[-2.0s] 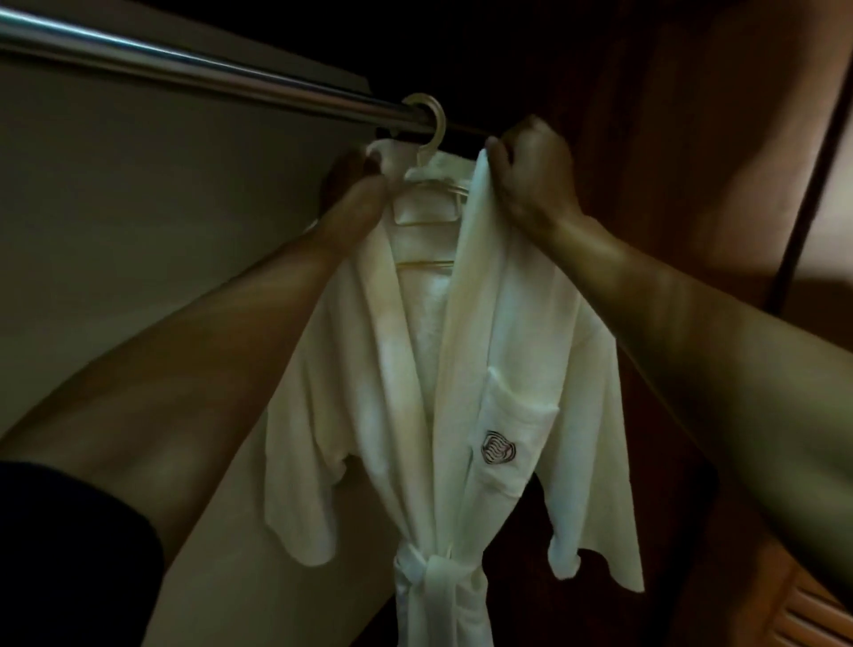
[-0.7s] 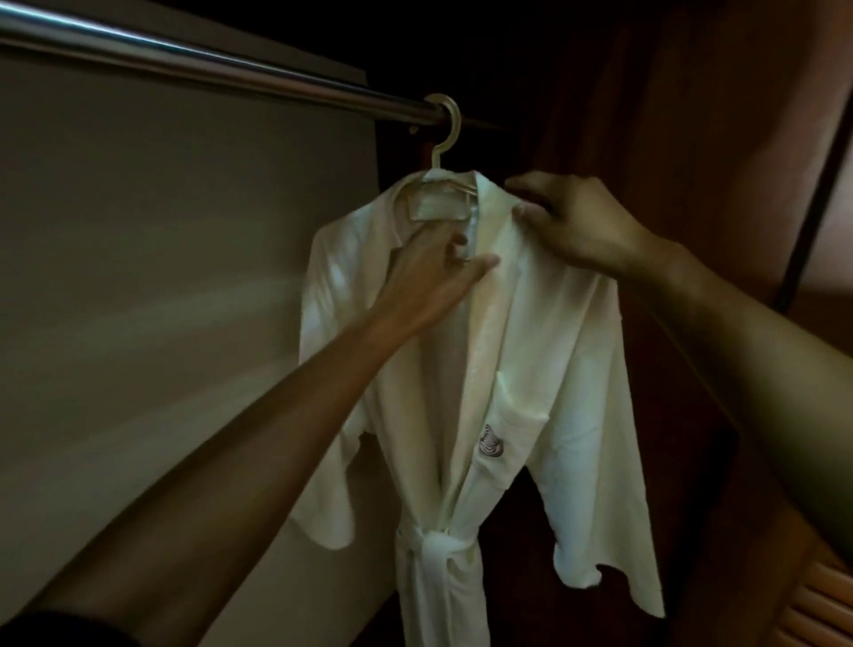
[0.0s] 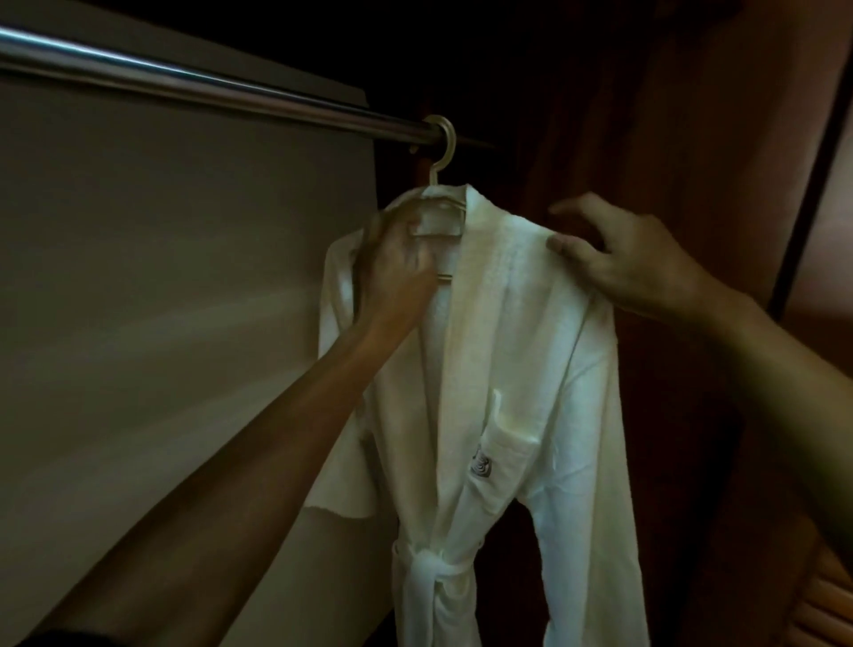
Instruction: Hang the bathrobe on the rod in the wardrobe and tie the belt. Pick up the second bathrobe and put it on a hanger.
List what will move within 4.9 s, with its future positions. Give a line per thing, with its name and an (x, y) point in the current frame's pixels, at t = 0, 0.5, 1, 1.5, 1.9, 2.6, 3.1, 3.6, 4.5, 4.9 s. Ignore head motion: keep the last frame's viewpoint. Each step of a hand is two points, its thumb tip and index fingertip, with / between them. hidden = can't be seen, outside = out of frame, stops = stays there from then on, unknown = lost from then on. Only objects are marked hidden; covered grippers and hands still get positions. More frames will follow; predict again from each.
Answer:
white bathrobe: (460, 420) (456, 411) (476, 409) (491, 437) (487, 425) outside hidden hidden hidden hidden
cream plastic hanger: (439, 217) (464, 219) (461, 217) (462, 218) (462, 218) hidden hidden hidden hidden hidden
left hand: (419, 240)/(426, 222) (448, 211)/(450, 199) (486, 258)/(482, 271) (482, 303)/(479, 267) (541, 484)/(558, 469) outside unknown
right hand: (555, 234)/(551, 218) (548, 230)/(533, 216) (599, 350)/(604, 335) (632, 410)/(654, 390) (727, 591)/(733, 556) unknown

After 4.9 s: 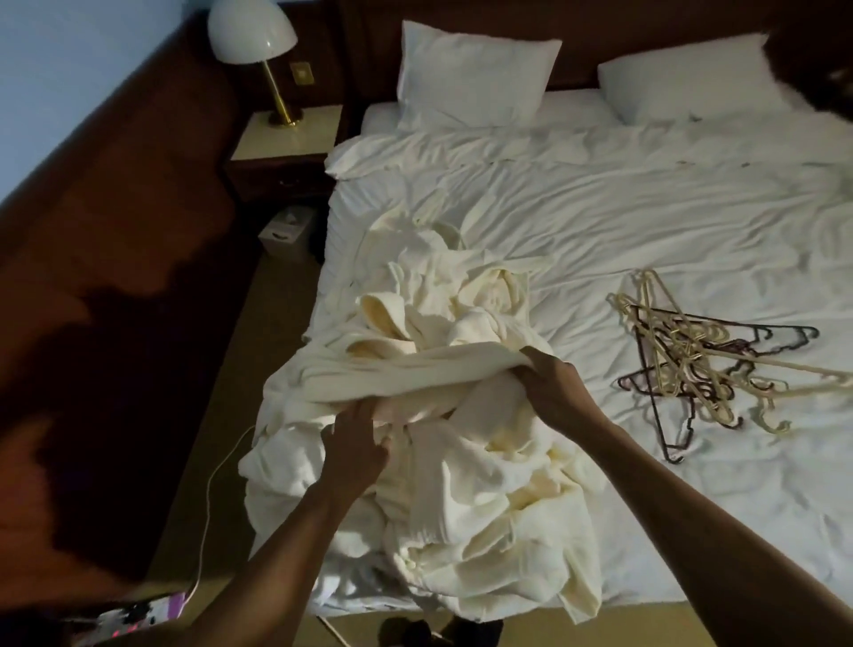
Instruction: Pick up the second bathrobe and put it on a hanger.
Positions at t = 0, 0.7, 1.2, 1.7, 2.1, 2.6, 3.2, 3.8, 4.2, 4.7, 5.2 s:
white bathrobe: (446, 414) (508, 365) (647, 321) outside (778, 394) (710, 364) (715, 380) (640, 389) (642, 393) (647, 381) (665, 386)
cream plastic hanger: hidden hidden hidden hidden hidden hidden hidden (766, 335) (714, 341) (709, 331) (807, 242)
left hand: (391, 438)/(373, 397) (504, 372)/(433, 250) (760, 247)/(734, 240) unknown
right hand: (520, 368)/(510, 370) (719, 160)/(659, 143) outside outside outside outside outside/(846, 181) (780, 365)/(771, 371) (737, 381)/(735, 379) (745, 363)/(732, 355) outside

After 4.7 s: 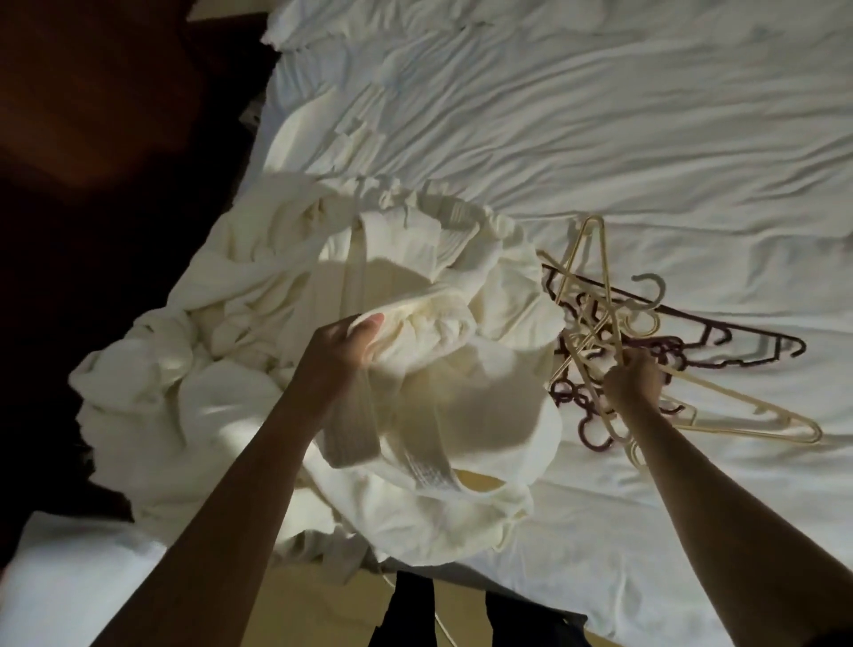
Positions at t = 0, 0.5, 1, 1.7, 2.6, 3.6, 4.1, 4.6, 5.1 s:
white bathrobe: (433, 387) (393, 431) (324, 482) (307, 530) (273, 362) (62, 249) (226, 292) (184, 203) (145, 104)
cream plastic hanger: (600, 327) (616, 250) (339, 345) (355, 292) outside hidden outside hidden hidden
left hand: (380, 317)/(394, 326) (328, 246)/(342, 251) (184, 121)/(268, 124) (195, 251)/(259, 174) outside unknown
right hand: (624, 380)/(619, 364) (713, 289)/(680, 278) (407, 352)/(391, 361) (419, 212)/(416, 201) outside (320, 132)/(422, 172) outside unknown

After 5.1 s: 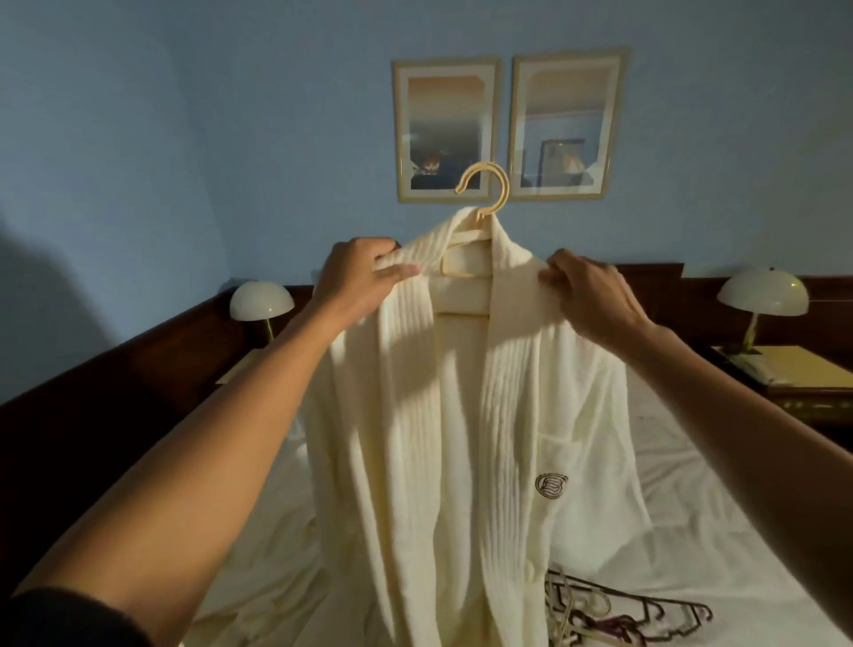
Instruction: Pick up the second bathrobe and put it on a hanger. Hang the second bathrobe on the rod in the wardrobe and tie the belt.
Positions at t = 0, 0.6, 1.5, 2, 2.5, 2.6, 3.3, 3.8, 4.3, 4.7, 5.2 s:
white bathrobe: (467, 440) (521, 329) (533, 258) (483, 387) (114, 463) outside hidden hidden hidden hidden hidden
cream plastic hanger: (469, 264) (531, 79) (627, 138) (517, 249) (173, 281) outside hidden hidden hidden hidden hidden
left hand: (418, 266)/(384, 277) (488, 381)/(461, 350) (513, 82)/(486, 20) (376, 333)/(366, 282) outside outside unknown
right hand: (544, 273)/(551, 277) (637, 87)/(635, 108) (654, 221)/(658, 221) (575, 285)/(576, 281) (257, 323)/(267, 324) (114, 345)/(134, 346) unknown

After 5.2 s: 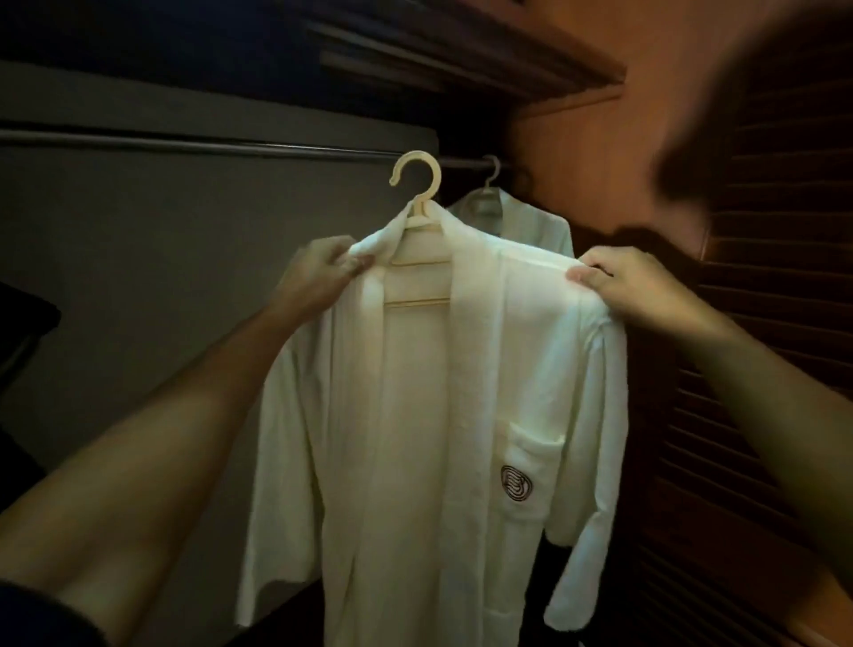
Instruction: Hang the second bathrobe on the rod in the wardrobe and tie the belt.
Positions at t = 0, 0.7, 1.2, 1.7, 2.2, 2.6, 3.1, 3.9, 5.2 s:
white bathrobe: (433, 440) (457, 312) (458, 316) (432, 321) (421, 322) (434, 331) (430, 329) (427, 332) (405, 334)
cream plastic hanger: (418, 251) (438, 191) (441, 208) (438, 206) (429, 207) (438, 209) stops
left hand: (368, 255)/(354, 274) (408, 197)/(404, 208) (418, 214)/(413, 215) (343, 236)/(339, 245) (396, 220)/(379, 208) (400, 233)/(387, 207) (420, 230)/(418, 219) (451, 249)/(441, 240) unknown
right hand: (569, 272)/(577, 286) (485, 189)/(481, 173) (482, 204)/(475, 192) (486, 205)/(489, 196) (461, 216)/(476, 195) (469, 231)/(468, 200) (467, 265)/(464, 257) (517, 260)/(541, 249) (379, 381)/(378, 368)

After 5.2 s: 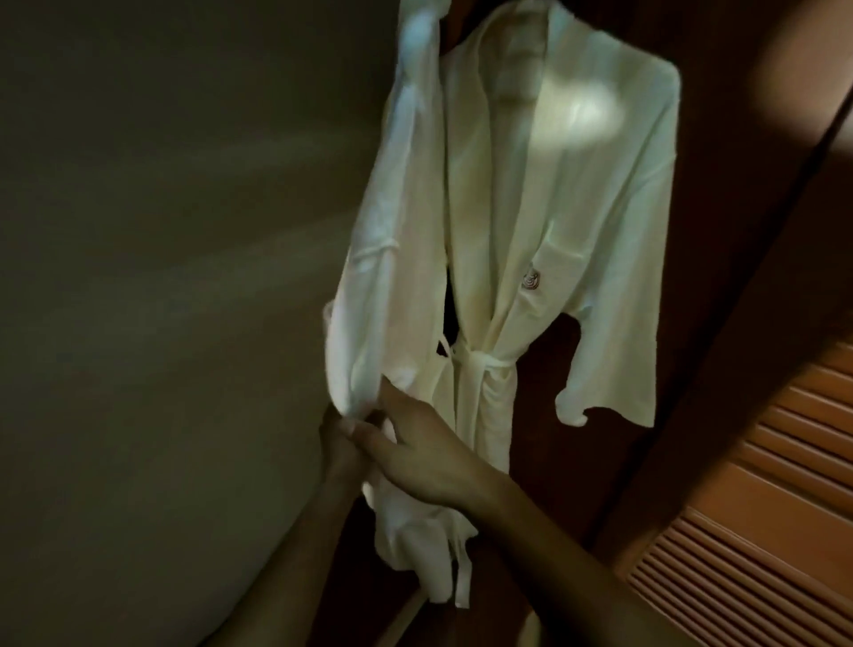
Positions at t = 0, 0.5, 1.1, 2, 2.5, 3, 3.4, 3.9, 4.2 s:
white bathrobe: (393, 313) (371, 313) (430, 327) (487, 288) (464, 284) (472, 292) (517, 311) (476, 326) (448, 311)
right hand: (352, 416)/(346, 382) (398, 449)/(421, 423) (550, 509)/(551, 511) (603, 354)/(622, 326) (508, 317)/(532, 293) (491, 343)/(504, 306) (570, 366)/(568, 303) (545, 455)/(554, 413) (632, 493)/(626, 476)

